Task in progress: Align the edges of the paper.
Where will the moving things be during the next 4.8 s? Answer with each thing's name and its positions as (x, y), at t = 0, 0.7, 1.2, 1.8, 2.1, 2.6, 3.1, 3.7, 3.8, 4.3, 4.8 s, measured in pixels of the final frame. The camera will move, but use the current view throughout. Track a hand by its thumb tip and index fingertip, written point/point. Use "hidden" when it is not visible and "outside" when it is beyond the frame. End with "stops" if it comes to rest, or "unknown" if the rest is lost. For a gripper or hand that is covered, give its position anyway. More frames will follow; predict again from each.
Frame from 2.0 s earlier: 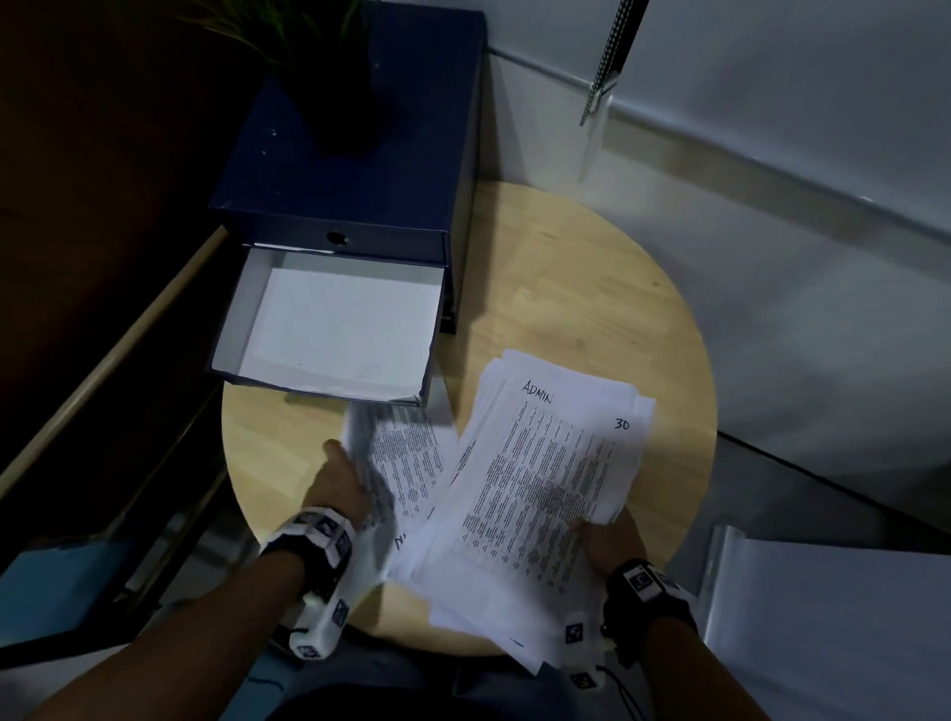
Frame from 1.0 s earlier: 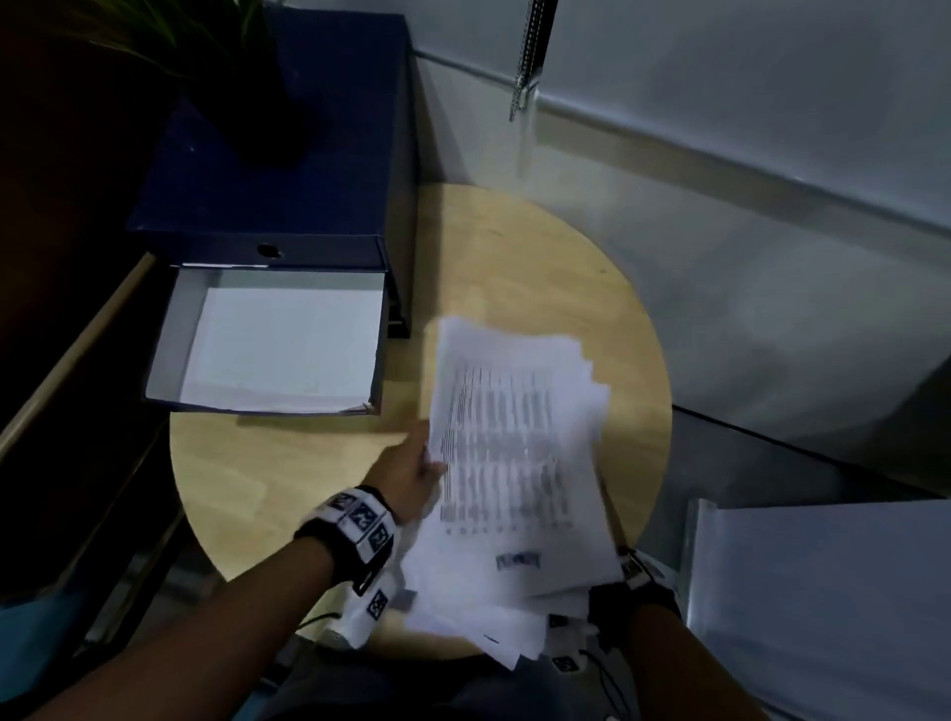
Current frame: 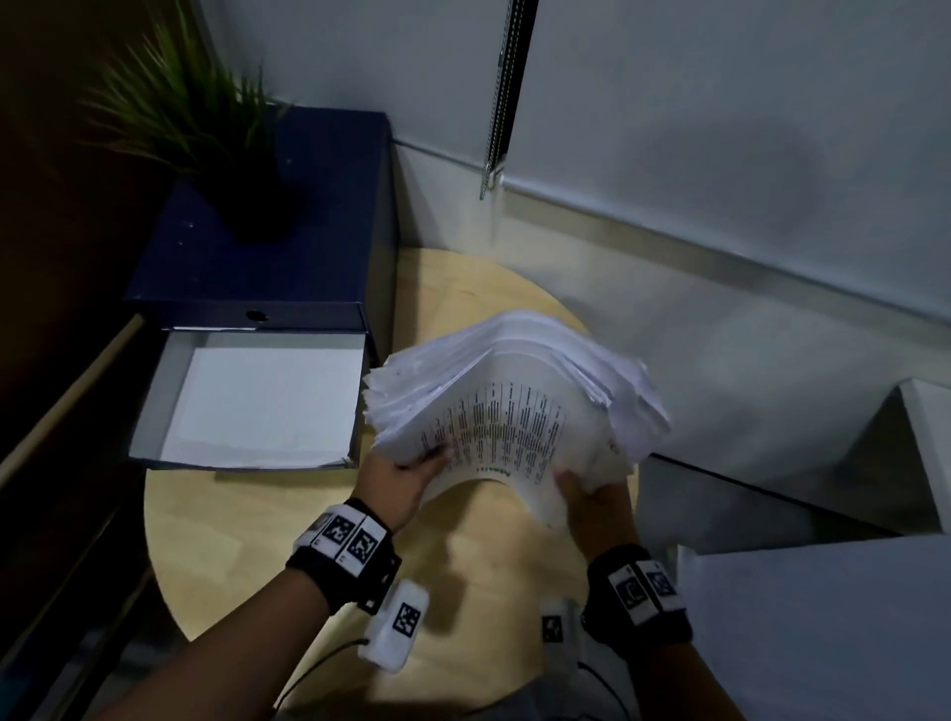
thick stack of printed papers: (508, 409) (503, 429) (494, 424) (505, 422) (510, 425) (512, 405) (496, 417) (495, 420) (496, 422) (496, 420) (493, 413)
left hand: (458, 454)/(444, 426) (419, 453)/(417, 381) (420, 448)/(424, 377) (425, 438)/(406, 379) (415, 431)/(410, 382) (433, 408)/(434, 371) (429, 416)/(429, 361) (420, 360)/(409, 350) (414, 352)/(410, 353) (404, 345)/(418, 363) (426, 404)/(402, 347)
right hand: (551, 469)/(570, 440) (576, 485)/(579, 438) (567, 465)/(585, 419) (560, 448)/(596, 417) (574, 464)/(605, 411) (569, 424)/(595, 391) (557, 430)/(586, 397) (592, 404)/(591, 397) (605, 396)/(584, 400) (605, 390)/(578, 403) (565, 406)/(594, 389)

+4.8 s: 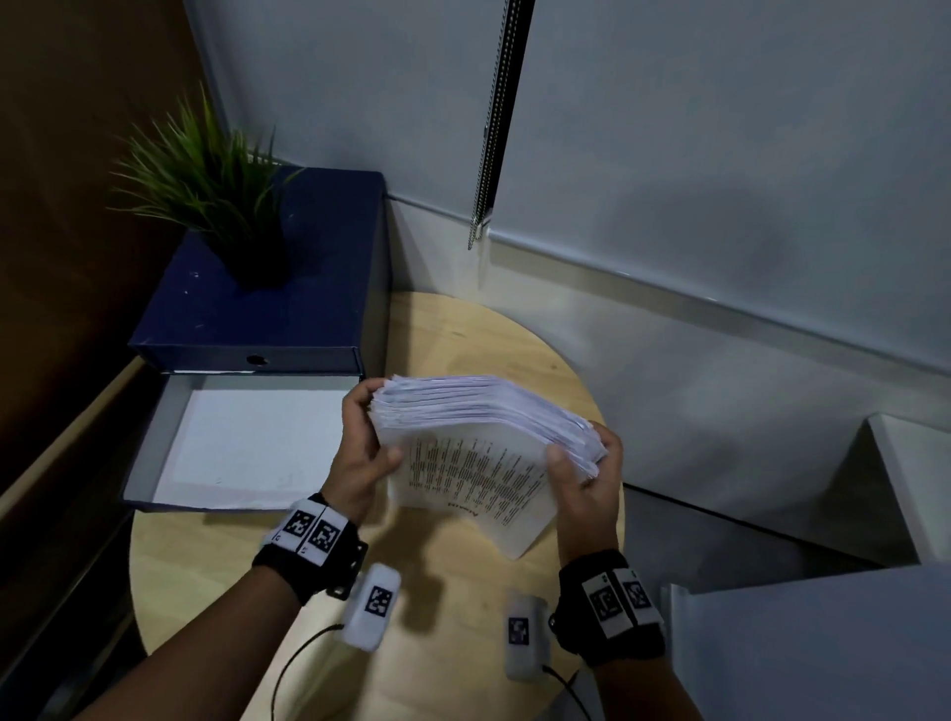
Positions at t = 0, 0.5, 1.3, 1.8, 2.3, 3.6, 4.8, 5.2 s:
left hand: (419, 443)/(396, 389) (404, 463)/(415, 388) (424, 438)/(408, 412) (423, 455)/(405, 402) (405, 389)/(406, 398) (421, 439)/(414, 388) (421, 470)/(411, 418) (419, 449)/(419, 403)
right hand: (548, 443)/(576, 427) (550, 493)/(566, 436) (542, 464)/(560, 436) (544, 476)/(575, 429) (579, 427)/(560, 447) (540, 462)/(560, 430) (525, 486)/(566, 443) (532, 464)/(559, 422)

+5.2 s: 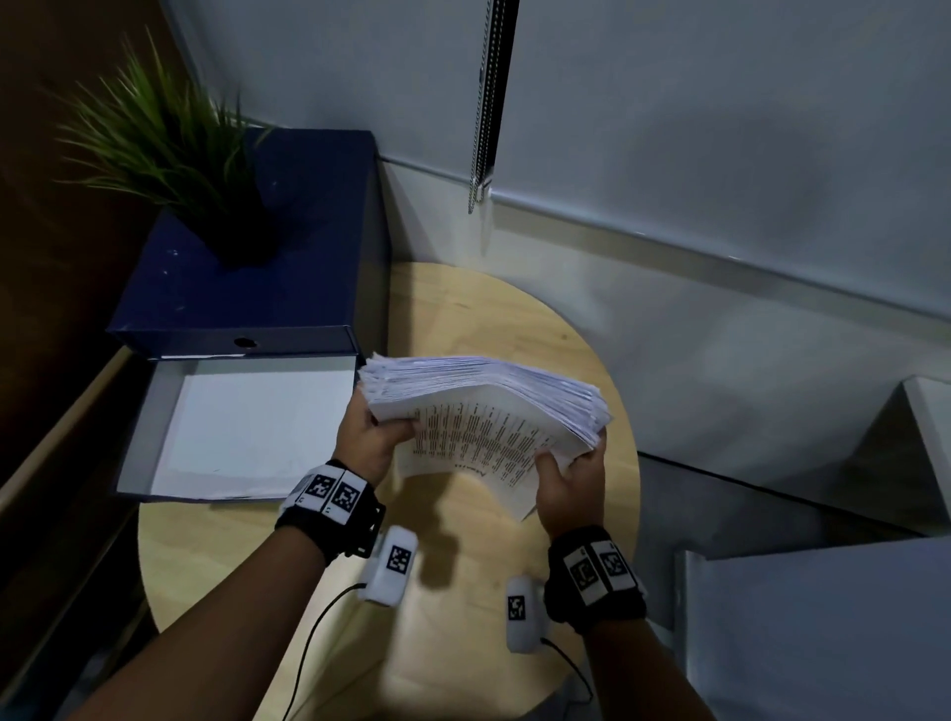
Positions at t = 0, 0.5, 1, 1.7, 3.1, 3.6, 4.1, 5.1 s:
left hand: (420, 433)/(418, 384) (420, 388)/(393, 362) (382, 352)/(395, 355) (384, 351)/(389, 358) (381, 353)/(392, 349) (383, 356)/(396, 353) (360, 345)/(392, 353) (434, 395)/(424, 382)
right hand: (542, 447)/(570, 402) (546, 412)/(575, 385) (590, 384)/(556, 363) (570, 380)/(564, 374) (571, 380)/(560, 376) (571, 378)/(552, 377) (586, 377)/(546, 367) (572, 410)/(587, 391)

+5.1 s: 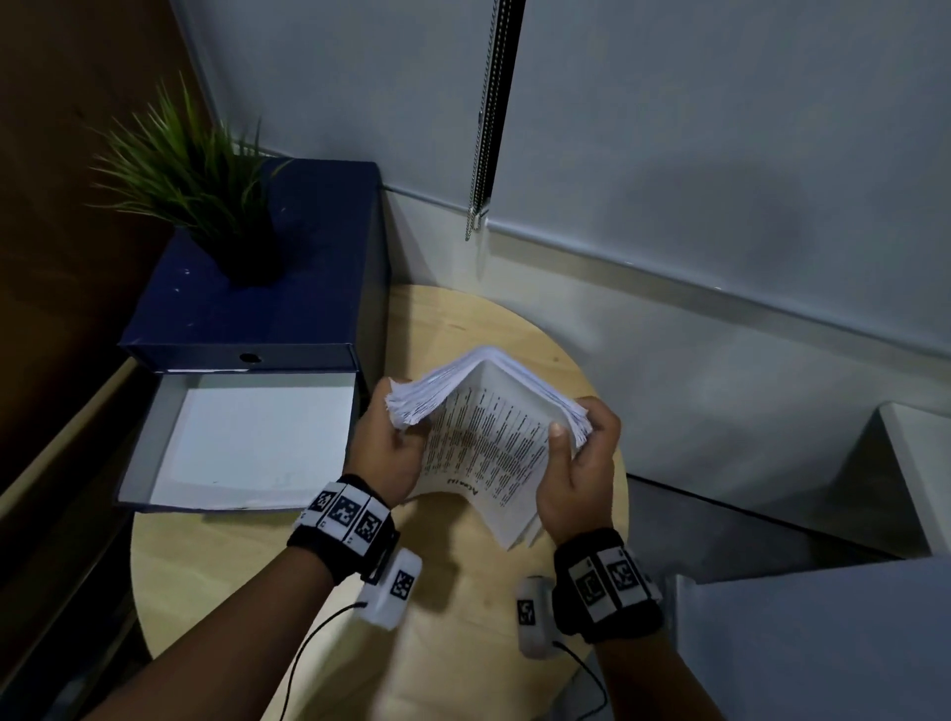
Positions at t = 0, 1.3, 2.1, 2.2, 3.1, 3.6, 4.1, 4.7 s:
thick stack of printed papers: (483, 431) (470, 482) (463, 488) (462, 487) (468, 472) (464, 469) (471, 450) (469, 457)
left hand: (431, 410)/(422, 398) (418, 472)/(383, 424) (361, 410)/(390, 426) (344, 403)/(388, 418) (410, 432)/(401, 406) (392, 438)/(400, 412) (405, 460)/(377, 418) (394, 457)/(393, 437)
right hand: (561, 425)/(575, 407) (531, 497)/(561, 461) (577, 443)/(557, 452) (574, 439)/(558, 452) (535, 456)/(548, 440) (528, 466)/(533, 455) (531, 480)/(559, 442) (537, 487)/(547, 441)

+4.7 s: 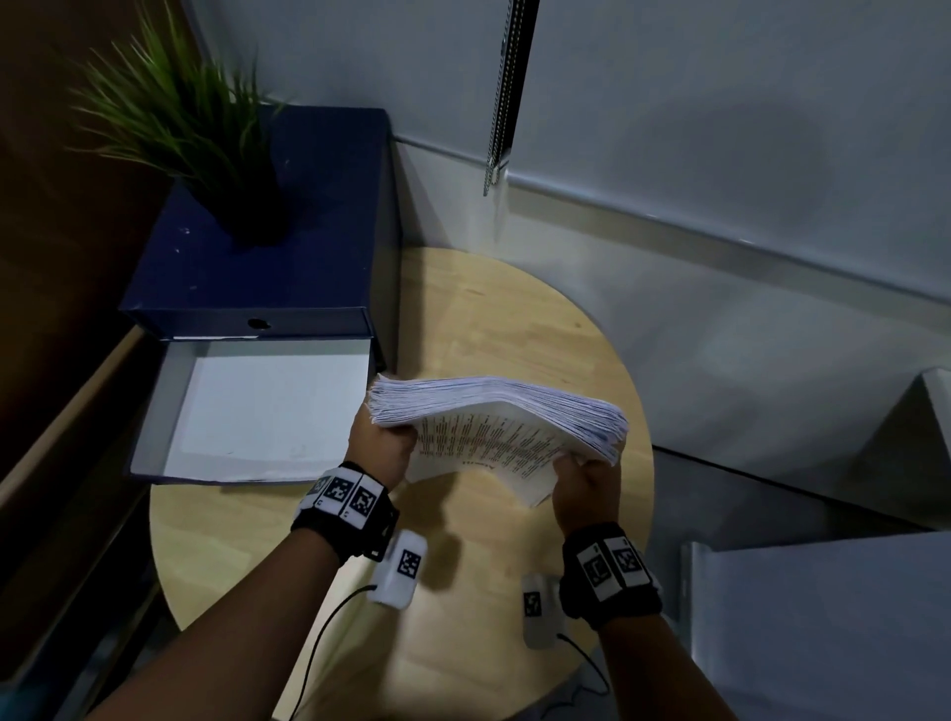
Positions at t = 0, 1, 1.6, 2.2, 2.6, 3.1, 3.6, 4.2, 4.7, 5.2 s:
thick stack of printed papers: (493, 428) (488, 411) (485, 418) (487, 415) (487, 414) (507, 444) (537, 477) (517, 480) (511, 475) (512, 485)
left hand: (414, 429)/(412, 408) (442, 405)/(410, 375) (391, 356)/(404, 368) (434, 410)/(392, 356) (419, 387)/(390, 365) (484, 385)/(505, 332) (433, 435)/(432, 392) (422, 508)/(419, 475) (410, 496)/(411, 473) (417, 518)/(409, 493)
right hand: (565, 460)/(576, 412) (547, 421)/(592, 389) (605, 391)/(571, 388) (569, 420)/(582, 386) (564, 412)/(577, 390) (564, 409)/(530, 357) (645, 450)/(660, 421) (615, 506)/(611, 500) (622, 496)/(629, 482) (628, 492)/(636, 476)

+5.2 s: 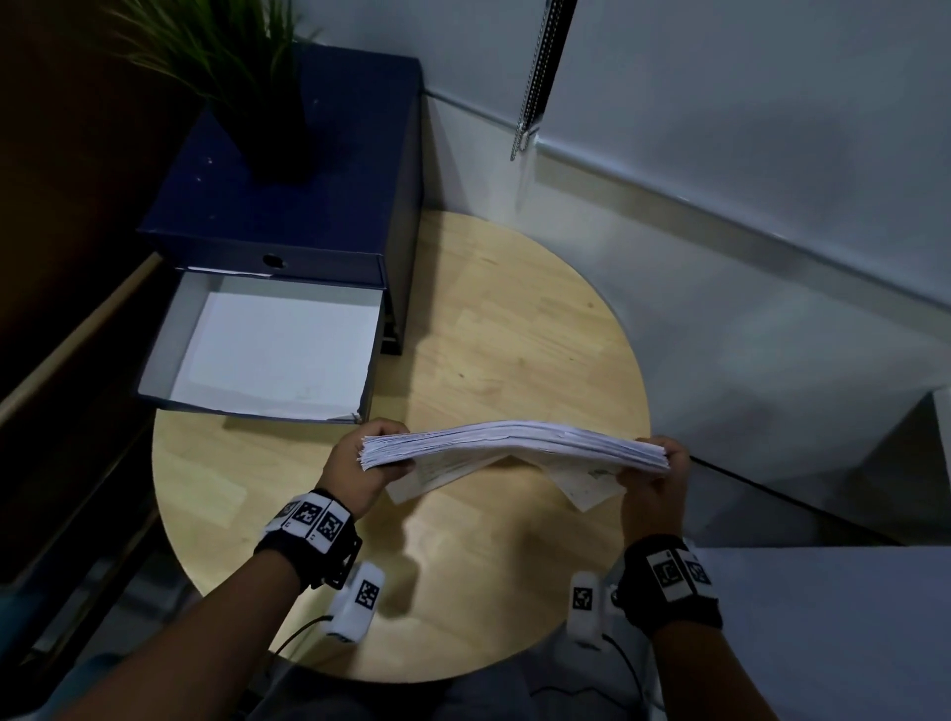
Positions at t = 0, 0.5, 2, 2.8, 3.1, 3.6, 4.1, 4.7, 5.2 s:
thick stack of printed papers: (510, 446) (524, 447) (529, 420) (500, 431) (499, 427) (493, 408) (501, 389) stops
left hand: (413, 468)/(408, 444) (422, 458)/(418, 438) (467, 359)/(446, 316) (412, 336)/(421, 352) (422, 335)/(423, 345) (424, 396)/(407, 321) (423, 345)/(420, 319) (427, 306)/(430, 312) (410, 307)/(436, 316)
right hand: (624, 465)/(633, 451) (454, 504)/(434, 430) (601, 405)/(626, 371) (609, 389)/(583, 402) (610, 383)/(585, 400) (568, 414)/(586, 392) (589, 389)/(606, 370) (576, 401)/(606, 374) (624, 368)/(603, 369)

